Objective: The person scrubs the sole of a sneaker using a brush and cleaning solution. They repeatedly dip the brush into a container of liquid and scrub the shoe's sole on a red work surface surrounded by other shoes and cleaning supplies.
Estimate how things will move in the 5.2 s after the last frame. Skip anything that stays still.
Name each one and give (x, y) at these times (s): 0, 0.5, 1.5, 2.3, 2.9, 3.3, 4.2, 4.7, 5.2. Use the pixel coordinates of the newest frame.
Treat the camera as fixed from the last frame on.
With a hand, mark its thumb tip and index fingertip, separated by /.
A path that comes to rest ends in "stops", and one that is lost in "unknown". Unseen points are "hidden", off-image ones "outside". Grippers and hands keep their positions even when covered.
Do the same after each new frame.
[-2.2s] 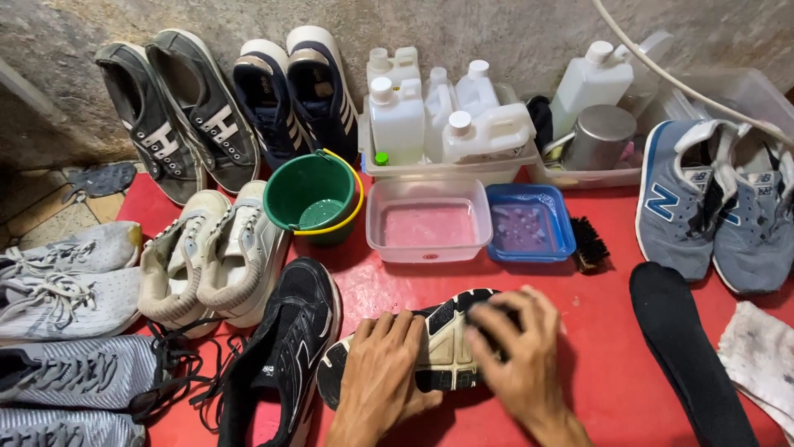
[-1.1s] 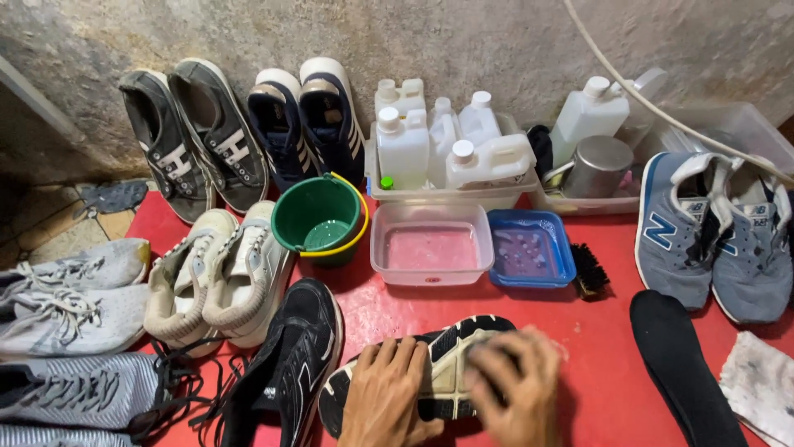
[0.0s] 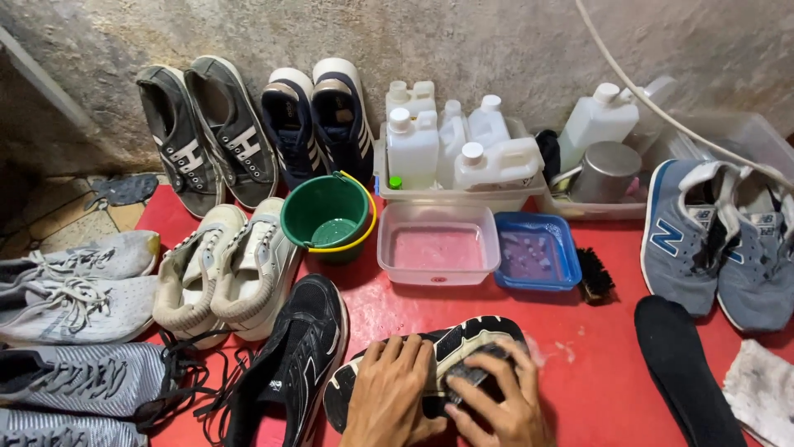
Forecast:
left hand: (446, 423)/(425, 352) (443, 425)/(424, 361) (442, 424)/(425, 365) (465, 423)/(425, 365) (421, 429)/(402, 348) (418, 424)/(413, 357) (427, 424)/(420, 345) (435, 423)/(420, 346) (426, 426)/(419, 344)
right hand: (450, 403)/(452, 382) (455, 407)/(459, 386) (457, 393)/(458, 371) (436, 397)/(440, 374) (457, 376)/(460, 350) (444, 396)/(450, 373) (454, 383)/(457, 363) (446, 416)/(450, 390) (453, 415)/(457, 392)

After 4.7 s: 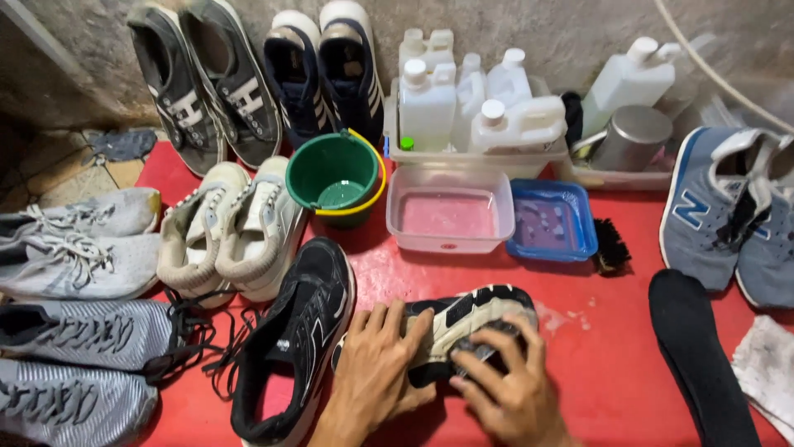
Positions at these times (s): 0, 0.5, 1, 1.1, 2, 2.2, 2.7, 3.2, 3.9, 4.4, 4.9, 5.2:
small dark scrubbing brush: (486, 349) (494, 349) (513, 340) (507, 348) (535, 339) (522, 349) (497, 352) (499, 352) (535, 335) (536, 340) (520, 342) (503, 347)
left hand: (440, 385)/(428, 310) (431, 387)/(427, 308) (432, 389)/(428, 309) (431, 387)/(428, 305) (433, 387)/(429, 308) (432, 385)/(429, 304) (428, 384)/(426, 306) (429, 387)/(426, 310) (427, 385)/(426, 309) (433, 374)/(426, 307) (421, 377)/(425, 310) (412, 342)/(427, 306)
right hand: (452, 379)/(457, 354) (459, 378)/(464, 356) (476, 356)/(484, 333) (473, 374)/(478, 351) (504, 351)/(508, 332) (489, 364)/(492, 342) (463, 377)/(465, 364) (475, 362)/(475, 345) (509, 343)/(512, 323) (509, 346)/(513, 329) (490, 360)/(493, 340) (471, 366)/(475, 350)

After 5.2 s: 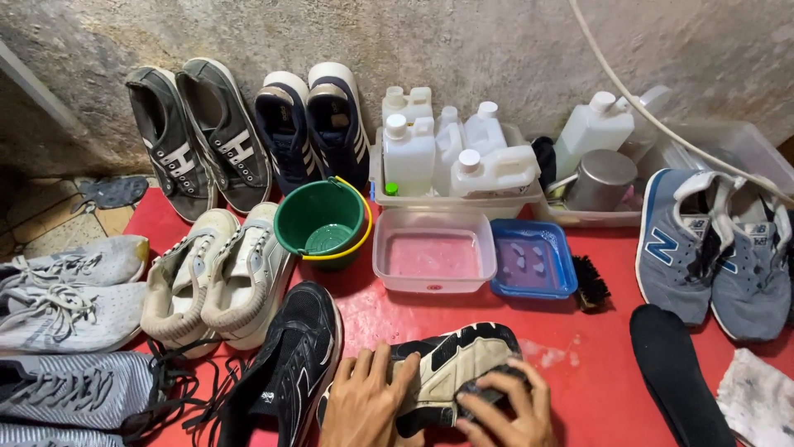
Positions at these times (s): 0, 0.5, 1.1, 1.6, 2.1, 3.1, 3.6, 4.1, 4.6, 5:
small dark scrubbing brush: (490, 392) (471, 397) (460, 395) (461, 393) (485, 369) (461, 396) (465, 399) (500, 357) (464, 387) (497, 359)
left hand: (399, 391)/(413, 353) (409, 433)/(413, 353) (421, 430)/(411, 354) (423, 436)/(413, 354) (423, 438)/(412, 351) (430, 432)/(412, 351) (421, 435)/(411, 356) (434, 434)/(412, 353) (419, 428)/(412, 352) (426, 432)/(412, 352)
right hand: (459, 414)/(462, 397) (437, 414)/(437, 400) (422, 412)/(428, 399) (425, 405)/(427, 394) (460, 368)/(457, 357) (426, 399)/(428, 414) (446, 398)/(474, 367) (480, 346)/(482, 343) (429, 394)/(436, 399) (477, 344)/(477, 344)

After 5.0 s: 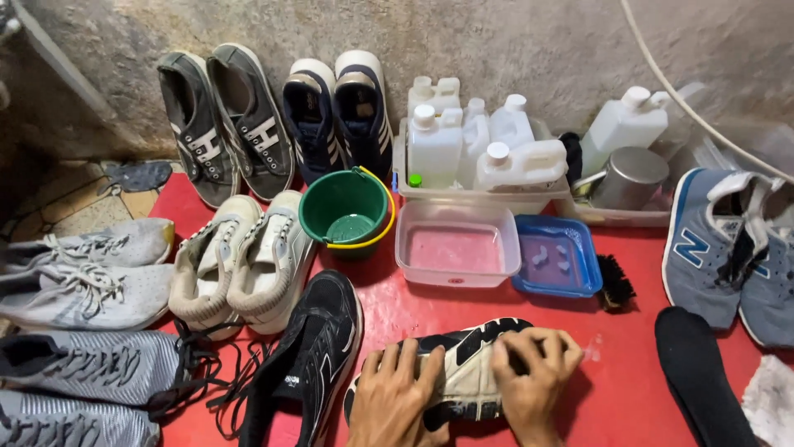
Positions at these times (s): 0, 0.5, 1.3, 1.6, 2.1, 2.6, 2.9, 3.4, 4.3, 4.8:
small dark scrubbing brush: (521, 358) (496, 382) (484, 387) (481, 389) (503, 367) (498, 386) (512, 376) (499, 399) (519, 394) (517, 370)
left hand: (446, 426)/(436, 346) (430, 387)/(437, 348) (438, 419)/(439, 346) (439, 423)/(435, 343) (427, 438)/(435, 349) (427, 435)/(434, 353) (426, 434)/(433, 355) (426, 380)/(435, 354) (422, 380)/(435, 354) (425, 374)/(435, 350)
right hand: (501, 341)/(501, 341) (472, 379)/(474, 374) (455, 401)/(505, 359) (449, 395)/(484, 367) (478, 355)/(479, 355) (510, 380)/(526, 354) (514, 378)/(535, 350) (466, 401)/(470, 404) (484, 399)/(493, 397) (491, 359)/(501, 353)

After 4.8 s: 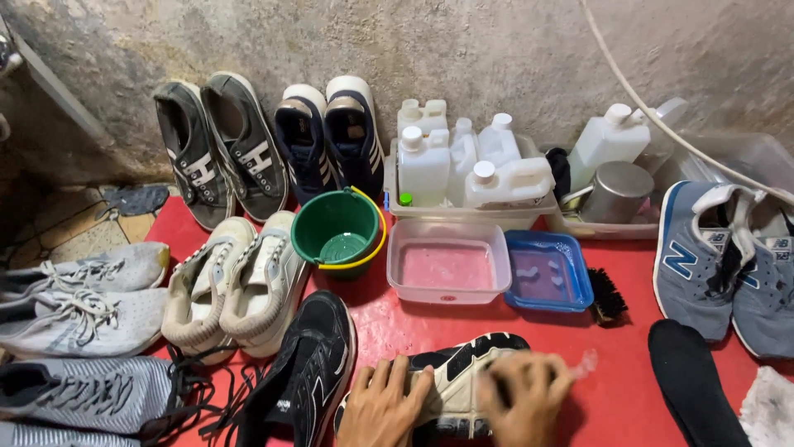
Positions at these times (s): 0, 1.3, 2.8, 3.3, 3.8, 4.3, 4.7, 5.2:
small dark scrubbing brush: (509, 386) (498, 396) (515, 379) (497, 396) (473, 402) (506, 379) (496, 399) (534, 376)
left hand: (416, 393)/(425, 368) (415, 388)/(426, 369) outside/(425, 373) outside/(427, 374) outside/(423, 375) outside/(425, 373) outside/(423, 376) outside/(428, 378)
right hand: (483, 376)/(493, 369) (469, 392)/(476, 383) (491, 369)/(498, 358) (473, 399)/(471, 385) (433, 422)/(443, 405) (481, 371)/(484, 363) (464, 402)/(470, 393) (515, 366)/(521, 355)

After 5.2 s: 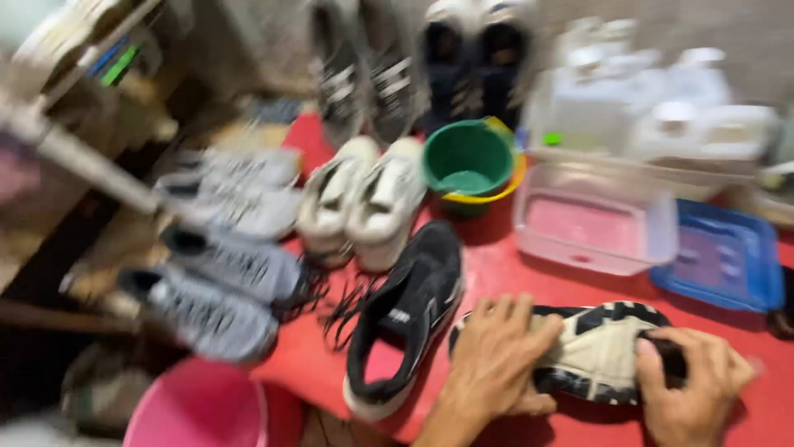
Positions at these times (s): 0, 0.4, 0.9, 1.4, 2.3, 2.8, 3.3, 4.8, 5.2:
black sneaker with cream and black sole: (566, 353) (555, 351) (552, 346) (544, 345) stops
small dark scrubbing brush: (667, 361) (666, 352) (633, 368) (600, 379) (595, 371) (619, 375) (637, 355) (656, 364) (615, 384)
left hand: (545, 413)/(548, 330) (541, 408)/(541, 328) (532, 403)/(536, 327) (531, 396)/(535, 322) (528, 335)/(540, 318) (517, 348)/(534, 319) (523, 339)/(537, 319) (520, 340)/(536, 320) (523, 353)/(537, 321)
right hand: (643, 345)/(654, 336) (601, 345)/(614, 332) (595, 367)/(605, 354) (552, 375)/(562, 365) (540, 376)/(558, 366) (582, 373)/(591, 365) (606, 342)/(613, 332) (630, 354)/(634, 339) (574, 384)/(581, 370)

